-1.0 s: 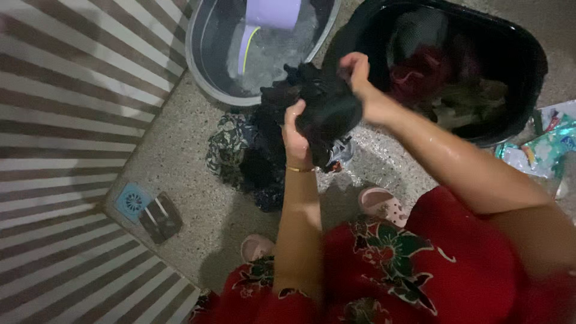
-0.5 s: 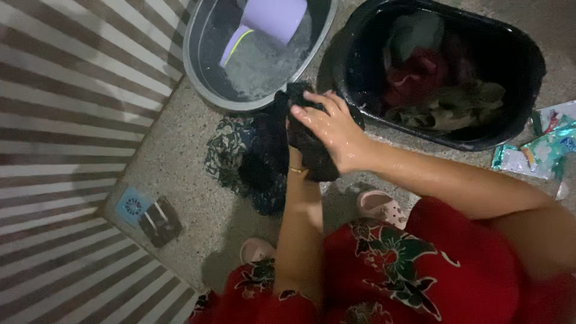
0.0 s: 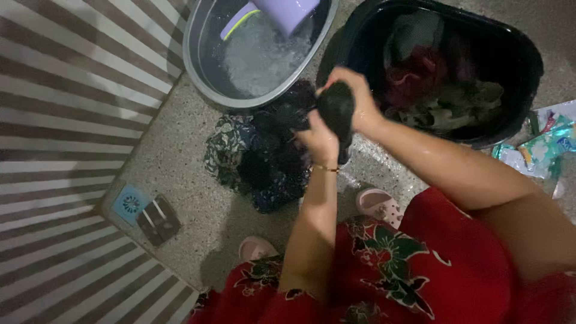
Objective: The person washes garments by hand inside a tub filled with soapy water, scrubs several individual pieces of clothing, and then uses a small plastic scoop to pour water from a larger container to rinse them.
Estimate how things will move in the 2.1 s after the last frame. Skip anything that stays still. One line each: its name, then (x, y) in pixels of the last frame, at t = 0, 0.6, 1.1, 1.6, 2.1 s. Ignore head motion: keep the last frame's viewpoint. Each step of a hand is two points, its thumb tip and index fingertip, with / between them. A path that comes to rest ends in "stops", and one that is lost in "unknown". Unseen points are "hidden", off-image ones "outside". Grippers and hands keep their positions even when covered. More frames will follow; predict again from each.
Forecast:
black wet garment: (333, 110) (277, 128) stops
purple plastic scoop: (284, 11) (284, 11) (279, 19) (277, 23) (269, 28)
left hand: (319, 108)/(321, 101) (320, 152)/(286, 121) (321, 149)/(287, 122) stops
right hand: (322, 95)/(332, 88) (324, 51)/(330, 13) unknown

